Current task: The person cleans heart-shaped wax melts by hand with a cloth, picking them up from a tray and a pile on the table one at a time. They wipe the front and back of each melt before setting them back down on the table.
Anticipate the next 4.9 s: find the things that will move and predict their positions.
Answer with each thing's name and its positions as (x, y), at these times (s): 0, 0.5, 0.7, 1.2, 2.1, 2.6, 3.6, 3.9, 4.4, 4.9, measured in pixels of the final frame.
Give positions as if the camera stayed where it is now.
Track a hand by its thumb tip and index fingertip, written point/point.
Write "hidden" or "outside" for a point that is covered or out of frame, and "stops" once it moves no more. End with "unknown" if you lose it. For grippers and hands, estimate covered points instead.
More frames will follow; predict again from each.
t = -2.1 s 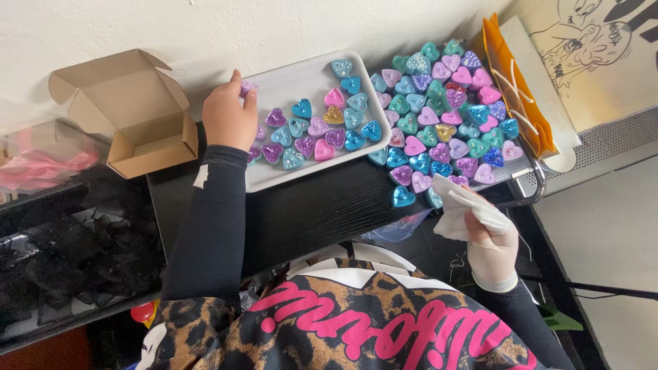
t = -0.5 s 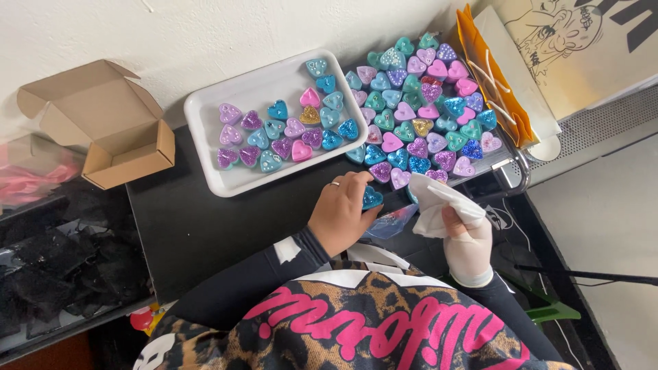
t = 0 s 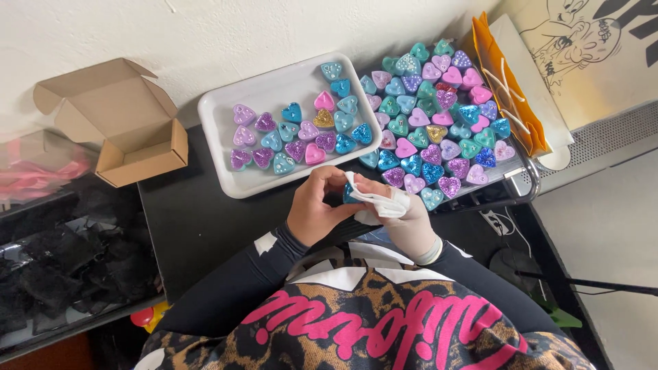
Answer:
white wiping cloth: (378, 201) (400, 193) (382, 191) (386, 210) (387, 192) (374, 218) (394, 198) (390, 217) (438, 230) (452, 231)
deep blue glitter heart wax melt: (351, 193) (353, 183) (359, 188) (371, 196) (362, 189) (343, 180) (370, 208) (360, 198) (245, 182) (255, 173)
left hand: (362, 209)/(343, 175) (361, 196)/(340, 166) (365, 203)/(355, 171) (371, 211)/(372, 178) (362, 204)/(361, 178) (355, 196)/(348, 163) (379, 228)/(379, 196) (374, 222)/(373, 185) (260, 187)/(242, 171) (267, 181)/(225, 151)
right hand: (368, 207)/(356, 183) (396, 189)/(390, 179) (374, 196)/(360, 167) (394, 208)/(367, 193) (372, 193)/(364, 178) (370, 227)/(361, 192) (402, 192)/(372, 183) (405, 206)/(371, 193) (439, 218)/(420, 233) (433, 224)/(439, 224)

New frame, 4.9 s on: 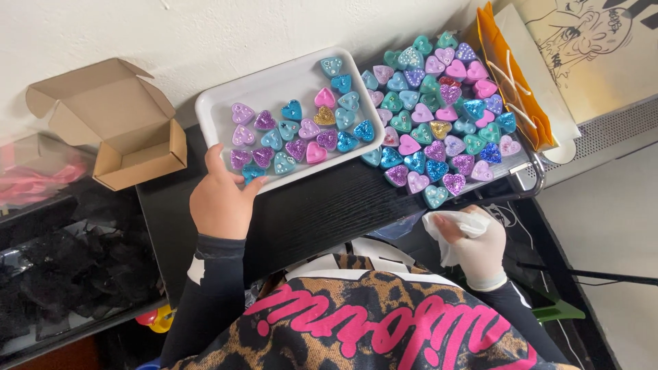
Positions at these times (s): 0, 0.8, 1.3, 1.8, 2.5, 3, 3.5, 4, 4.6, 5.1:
white wiping cloth: (452, 228) (439, 214) (434, 216) (434, 220) (385, 212) (416, 186) (386, 196) (396, 194) (386, 212) (407, 184)
deep blue glitter heart wax melt: (252, 172) (260, 175) (260, 148) (268, 128) stops
light blue dotted heart wax melt: (436, 195) (433, 194) (426, 197) (424, 200) (362, 195) (353, 189) stops
pale lilac heart wax melt: (244, 135) (244, 135) (240, 126) (245, 118) stops
purple glitter heart wax melt: (262, 156) (262, 156) (262, 131) (274, 112) stops
purple glitter heart wax melt: (264, 121) (264, 121) (251, 102) stops
pale blue glitter heart wax melt: (271, 139) (271, 139) (264, 112) (277, 93) stops
left hand: (265, 180)/(221, 149) (257, 183)/(234, 167) (264, 156)/(243, 146) (276, 138)/(257, 138) (351, 195)/(371, 170) (338, 180)/(362, 171) (337, 183)/(361, 179) (330, 179)/(357, 176) stops
right hand: (433, 222)/(440, 221) (414, 203)/(438, 190) (410, 206)/(435, 190) (411, 207)/(433, 195) (355, 216)/(367, 183) (409, 172)/(414, 168) (370, 191)/(389, 187) (383, 181)/(395, 180) (374, 201)/(374, 191) (413, 170)/(407, 157)

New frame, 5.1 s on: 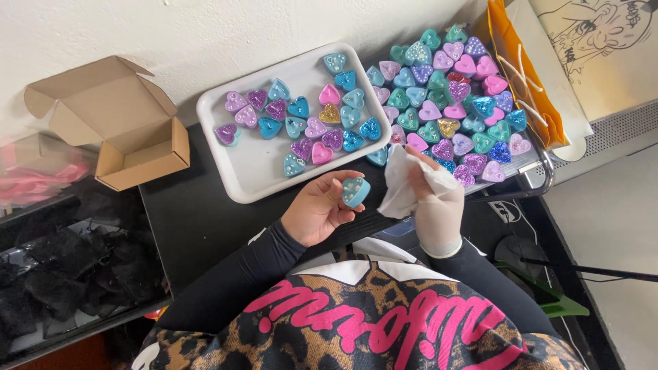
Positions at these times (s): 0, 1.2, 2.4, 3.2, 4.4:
white wiping cloth: (409, 182) (397, 195) (388, 231) (432, 221) (429, 213)
light blue dotted heart wax melt: (355, 191) (368, 192) (332, 169) (269, 148) (272, 156)
left hand: (333, 181)/(357, 177) (370, 213)/(364, 171) (342, 182)/(332, 152) (276, 150)/(259, 134) (396, 190)/(387, 176)
right hand: (415, 168)/(409, 155) (375, 199)/(377, 179) (378, 226)/(374, 226) (414, 214)/(420, 216) (411, 208)/(423, 200)

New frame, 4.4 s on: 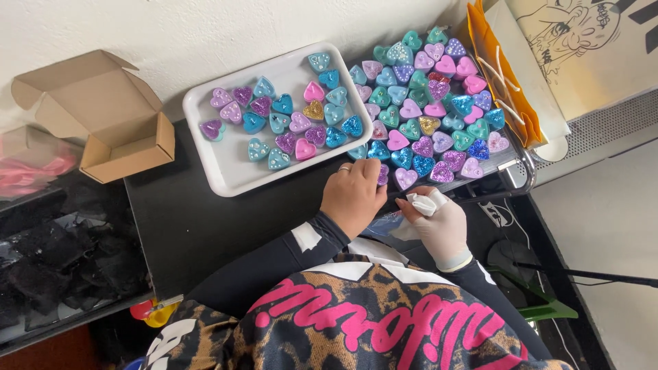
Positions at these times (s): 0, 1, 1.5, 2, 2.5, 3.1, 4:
white wiping cloth: (416, 210) (368, 180) (371, 188) (382, 216) (373, 191) (380, 211) (389, 192)
purple and teal heart wax melt: (381, 174) (351, 190) (356, 197) (348, 189) (345, 189) (347, 190) (361, 212)
left hand: (383, 187)/(374, 173) (362, 206)/(348, 180) (367, 209)/(350, 187) (361, 203)/(344, 174) (360, 206)/(339, 180) (362, 211)/(344, 180) (374, 234)/(373, 181)
right hand: (399, 205)/(410, 197) (375, 182)/(355, 167) (383, 185)/(356, 161) (396, 199)/(371, 199) (364, 200)/(355, 171) (397, 200)/(378, 200) (379, 197)/(362, 180)

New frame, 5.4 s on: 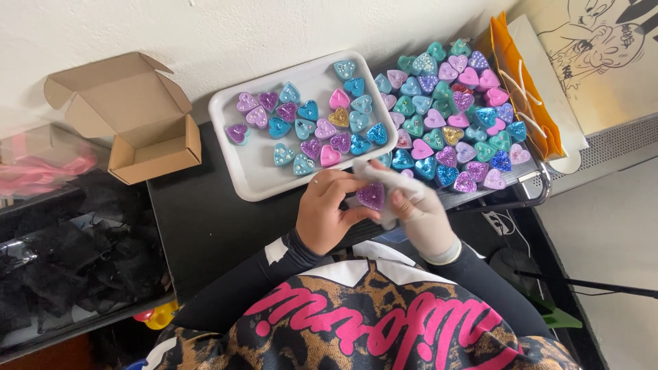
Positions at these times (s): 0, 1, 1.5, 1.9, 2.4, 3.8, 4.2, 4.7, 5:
white wiping cloth: (389, 189) (413, 197) (482, 184) (485, 199) (461, 203) (395, 201) (407, 198) stops
purple and teal heart wax melt: (371, 196) (239, 179) (257, 160) stops
lilac heart wax melt: (406, 178) (406, 178) (406, 178) (406, 178) (416, 185) (374, 196) (379, 194) (392, 194) (382, 195)
left hand: (380, 217)/(365, 186) (258, 188)/(233, 188) (257, 169)/(229, 151) (397, 209)/(377, 182) (408, 193)/(400, 177) (385, 222)/(365, 178) (383, 216)/(367, 181) (386, 211)/(376, 161) (387, 214)/(377, 166)
right hand: (394, 187)/(378, 169) (424, 206)/(411, 179) (512, 198)/(490, 168) (518, 212)/(505, 176) (486, 213)/(475, 185) (396, 203)/(380, 177) (397, 199)/(400, 189) (401, 203)/(389, 178) (396, 195)/(393, 185)

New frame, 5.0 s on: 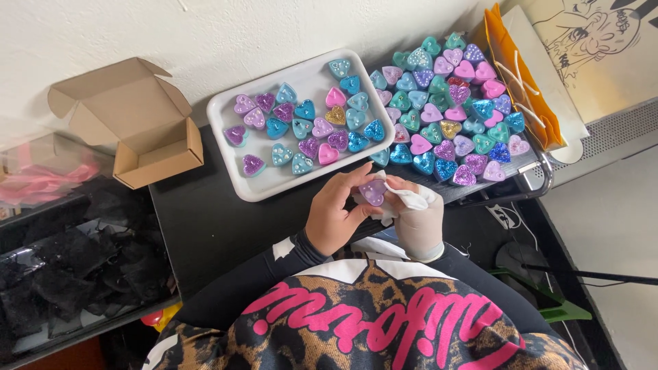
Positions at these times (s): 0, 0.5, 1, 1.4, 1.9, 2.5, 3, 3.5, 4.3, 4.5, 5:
white wiping cloth: (403, 199) (401, 198) (400, 200) (366, 221) (382, 210) (381, 211) (399, 213) (414, 224) (408, 217) (409, 215) (430, 214)
lilac heart wax melt: (372, 191) (372, 193) (373, 197) (352, 176) (339, 170) (264, 169) (262, 163) stops
light blue heart wax melt: (380, 157) (380, 157) (380, 157) (380, 157) (380, 157) (380, 157) (380, 157) (380, 157) (387, 178) (382, 177) (331, 197)
blue glitter heart wax melt: (401, 154) (401, 154) (401, 154) (401, 154) (401, 154) (401, 154) (401, 154) (401, 154) (411, 183) (413, 178) (413, 178)
left hand: (381, 211)/(368, 163) (381, 217)/(370, 168) (379, 214)/(372, 174) (361, 191)/(348, 156) (349, 185)/(334, 150) (263, 178)/(251, 181) (335, 188)/(322, 184) (390, 205)/(371, 180) (392, 196)/(380, 166) (385, 192)/(377, 167) (335, 211)/(326, 186)
right hand: (391, 192)/(388, 182) (382, 199)/(378, 178) (389, 199)/(376, 177) (379, 218)/(367, 199) (402, 200)/(367, 185) (399, 202)/(365, 191) (417, 203)/(386, 195) (429, 216)/(413, 212) (416, 206)/(403, 202) (417, 203)/(403, 200) (433, 204)/(426, 196)

